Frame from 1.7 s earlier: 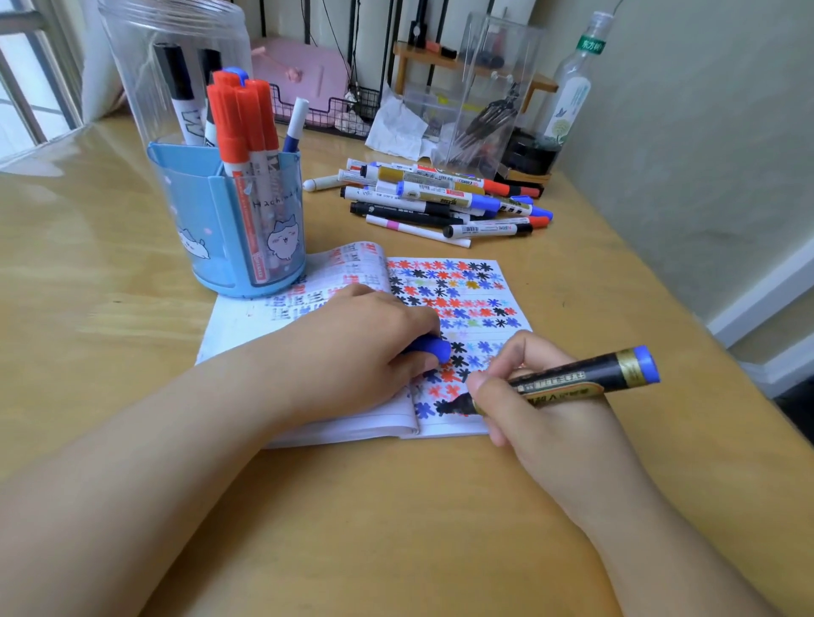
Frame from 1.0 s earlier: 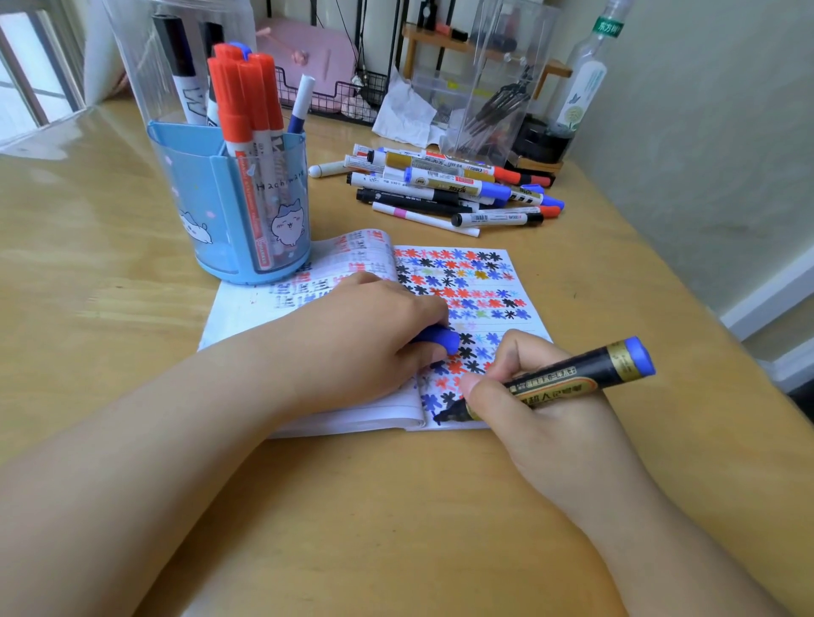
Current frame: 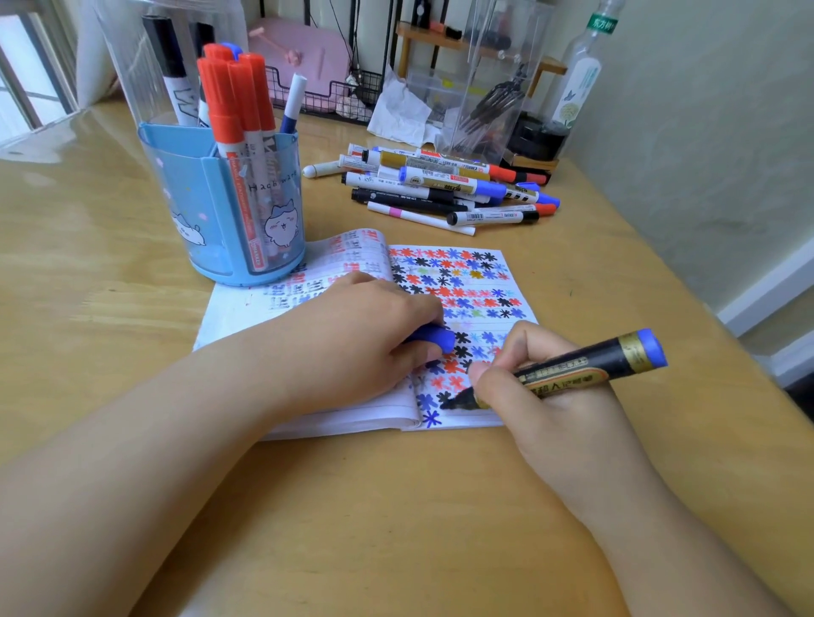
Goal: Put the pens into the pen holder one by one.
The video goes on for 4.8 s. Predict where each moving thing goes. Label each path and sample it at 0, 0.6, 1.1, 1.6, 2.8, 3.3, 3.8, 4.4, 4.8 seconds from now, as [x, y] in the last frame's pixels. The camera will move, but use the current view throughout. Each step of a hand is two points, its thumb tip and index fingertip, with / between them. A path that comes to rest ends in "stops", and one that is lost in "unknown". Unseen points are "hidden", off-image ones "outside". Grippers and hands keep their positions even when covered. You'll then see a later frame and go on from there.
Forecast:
black and gold marker with blue end: [560, 374] [611, 345] [595, 353] [480, 259] [364, 143] [300, 113] [236, 116] [255, 169] [255, 166]
blue marker cap: [434, 338] [478, 340] [519, 352] [452, 254] [449, 90] [373, 54] [250, 35] [245, 95] [248, 100]
left hand: [449, 342]/[446, 327] [501, 343]/[500, 348] [527, 359]/[490, 367] [458, 234]/[430, 247] [146, 234]/[165, 155] [158, 245]/[192, 151] [181, 237]/[200, 128] [177, 226]/[201, 179] [375, 230]/[392, 200]
right hand: [461, 370]/[495, 394] [536, 320]/[552, 344] [569, 316]/[589, 356] [484, 296]/[464, 235] [363, 101]/[345, 114] [288, 66]/[301, 89] [184, 46]/[235, 81] [238, 108]/[231, 119] [470, 225]/[461, 215]

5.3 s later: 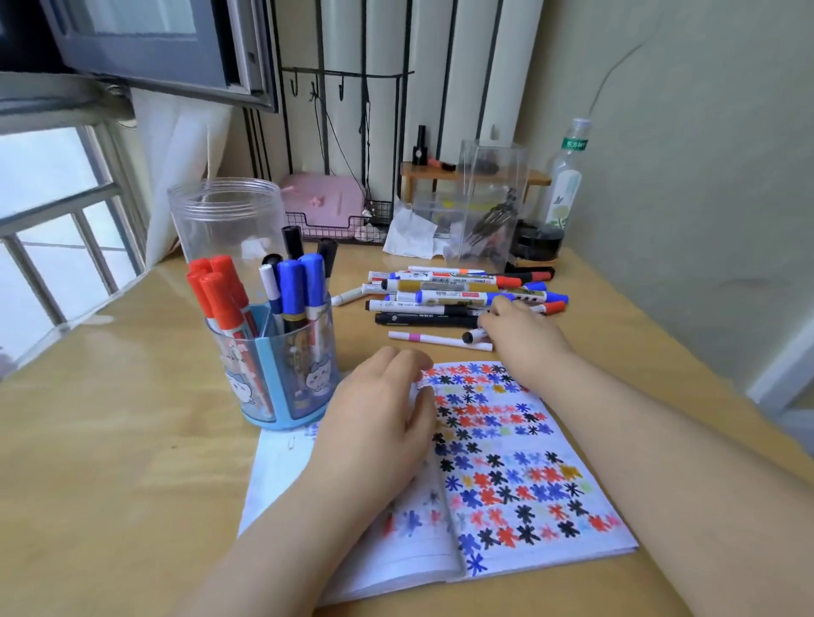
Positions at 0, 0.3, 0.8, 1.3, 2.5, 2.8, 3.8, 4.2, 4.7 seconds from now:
white whiteboard marker with black end: [483, 335] [489, 316] [558, 431] [569, 476] outside outside [613, 583] stops
black marker cap: hidden hidden [455, 407] [479, 440] [465, 441] [467, 448] [474, 449] stops
left hand: [432, 382]/[437, 364] [437, 387]/[439, 364] [481, 418]/[461, 436] [493, 450]/[479, 446] [493, 460]/[485, 447] [490, 469]/[485, 453] stops
right hand: [513, 339]/[485, 317] [483, 320]/[477, 305] [559, 412]/[573, 443] [497, 452]/[488, 439] [593, 486]/[567, 481] [561, 531]/[553, 516] [512, 530]/[560, 557] [516, 520]/[558, 551] [515, 527]/[559, 556]

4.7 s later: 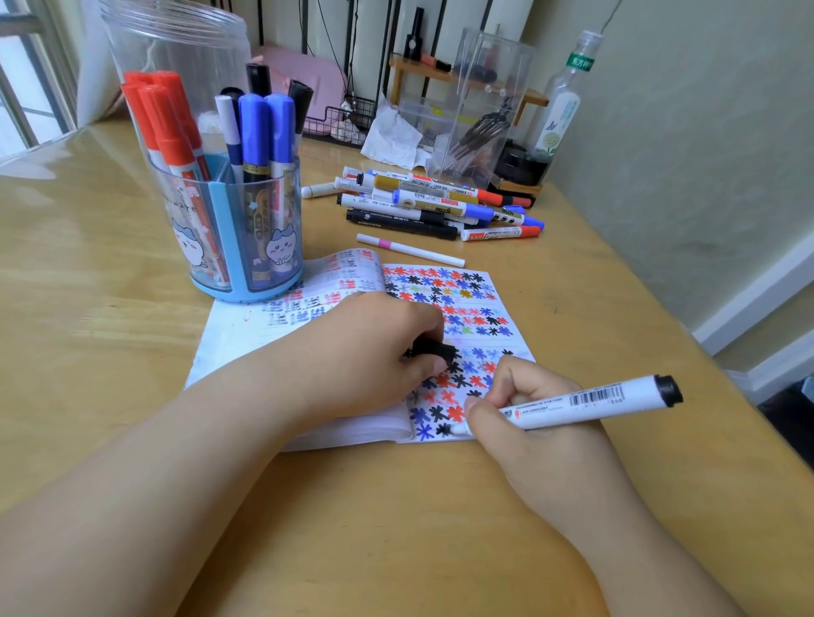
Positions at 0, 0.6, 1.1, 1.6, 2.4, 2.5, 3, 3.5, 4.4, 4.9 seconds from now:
white whiteboard marker with black end: [567, 408] [642, 386] [638, 383] [609, 351] [431, 182] [437, 164] [365, 79] [253, 71] [265, 169] [248, 166]
black marker cap: [434, 350] [474, 350] [511, 377] [507, 342] [452, 131] [495, 140] [452, 35] outside [267, 115] [236, 109]
left hand: [447, 355]/[447, 339] [483, 359]/[486, 363] [526, 392]/[519, 400] [515, 344]/[504, 363] [275, 271]/[268, 209] [255, 303]/[256, 209] [214, 262]/[156, 142] [234, 258]/[207, 153] [233, 242]/[198, 122] [315, 235]/[311, 212]
right hand: [468, 400]/[506, 421] [572, 352]/[574, 377] [564, 353]/[598, 399] [529, 338]/[531, 365] [413, 195]/[425, 205] [423, 175]/[433, 182] [377, 71]/[365, 92] [242, 3]/[271, 49] [248, 153]/[267, 162] [357, 198]/[357, 201]

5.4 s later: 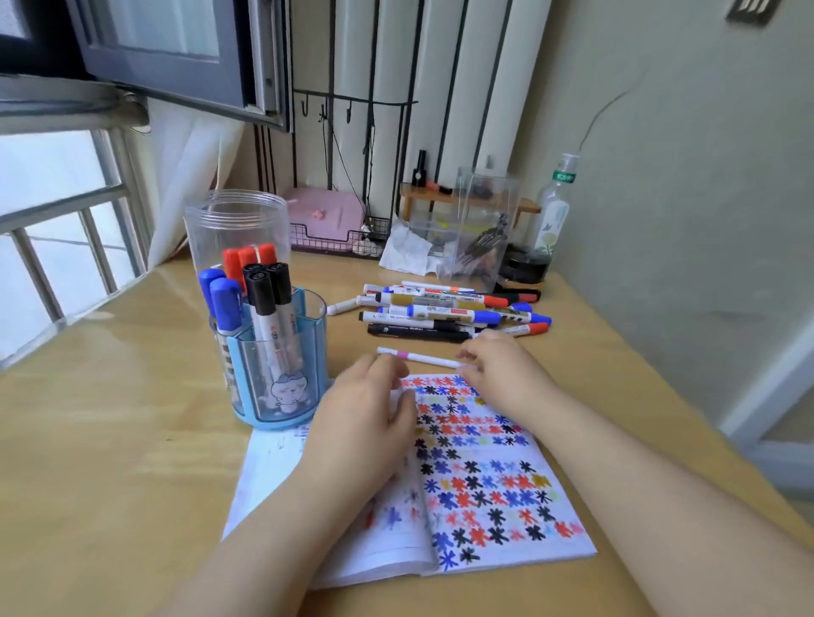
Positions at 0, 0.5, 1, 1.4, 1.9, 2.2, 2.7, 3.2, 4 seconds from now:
thin white pen with pink band: [425, 359] [415, 347] [526, 485] [512, 501] [603, 573] [589, 502] [555, 516] [554, 517] [619, 496]
small white pen cap: [387, 351] [391, 347] [486, 467] [486, 483] [453, 466] [451, 475] [453, 478] [452, 478] [494, 480]
left hand: [411, 380]/[410, 366] [399, 381]/[399, 372] [481, 461]/[461, 485] [499, 482]/[472, 494] [459, 472]/[448, 475] [458, 475]/[446, 476] [465, 472]/[462, 470] [465, 471]/[464, 465] [507, 484]/[506, 487]
right hand: [457, 359]/[455, 349] [412, 343]/[414, 338] [506, 471]/[497, 470] [497, 490]/[487, 495] [553, 488]/[543, 471] [525, 493]/[510, 486] [490, 513]/[499, 535] [495, 529]/[501, 542] [573, 474]/[559, 483]

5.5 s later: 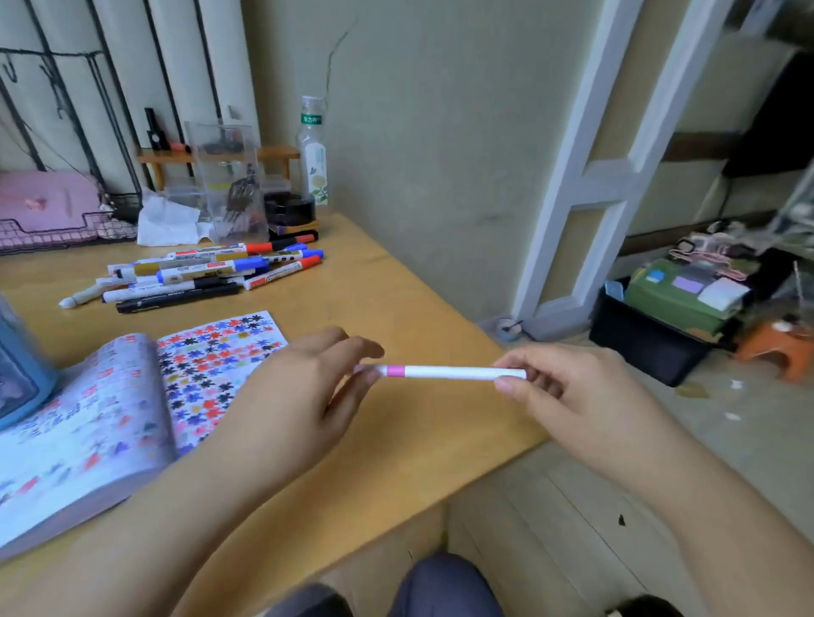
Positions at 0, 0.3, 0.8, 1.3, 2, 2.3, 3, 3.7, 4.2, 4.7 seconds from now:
thin white pen with pink band: [445, 373] [775, 517] outside hidden hidden hidden hidden hidden hidden hidden
small white pen cap: [373, 370] [683, 471] hidden hidden hidden hidden hidden hidden hidden hidden
white and gold marker with blue end: [210, 270] [210, 270] [210, 270] [210, 270] [210, 270] [210, 270] [194, 254] [228, 347] [233, 358] [250, 366]
blue marker cap: [248, 263] [248, 263] [248, 263] [248, 263] [248, 263] [248, 263] [241, 267] [205, 354] [211, 358] [218, 370]
notebook with colorful star doodles: [155, 401] [155, 401] [155, 401] [155, 401] [183, 401] [199, 392] [176, 395] [166, 410] stops
left hand: [379, 371]/[383, 361] [693, 548]/[691, 513] outside [509, 448]/[504, 432] [120, 341]/[124, 334] [204, 365]/[222, 361] [210, 357]/[215, 357] [179, 313]/[192, 341] [215, 356]/[201, 370] [219, 372]/[215, 386]
right hand: [494, 387]/[485, 386] outside outside [554, 450]/[552, 429] [242, 306]/[235, 286] [251, 260]/[244, 241] [214, 271]/[225, 267] [203, 365]/[212, 351] [220, 365]/[239, 369] [213, 379]/[242, 388]

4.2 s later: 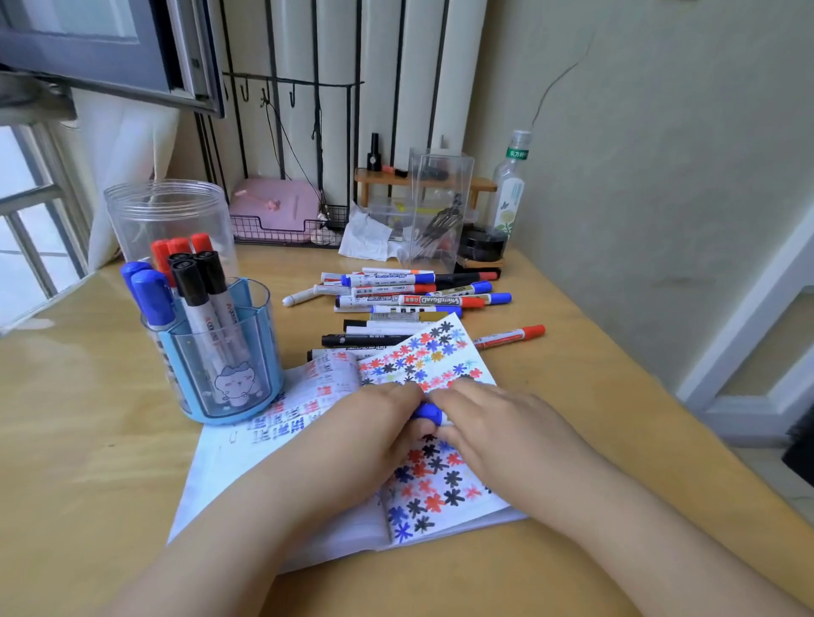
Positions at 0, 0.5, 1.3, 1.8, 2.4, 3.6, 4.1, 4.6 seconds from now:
white and gold marker with blue end: [450, 419] [478, 442] [461, 441] [558, 483] [545, 436] [526, 485] stops
blue marker cap: [427, 412] [442, 434] [438, 434] [415, 434] [419, 442] [404, 472] stops
left hand: [434, 412]/[418, 425] [453, 444]/[433, 450] [450, 437]/[429, 451] [435, 437]/[421, 443] [435, 448]/[426, 440] [423, 483]/[409, 472] stops
right hand: [439, 425]/[445, 428] [436, 444]/[460, 461] [434, 447]/[438, 436] [510, 437]/[483, 408] [509, 453]/[492, 421] [458, 494]/[485, 495] unknown

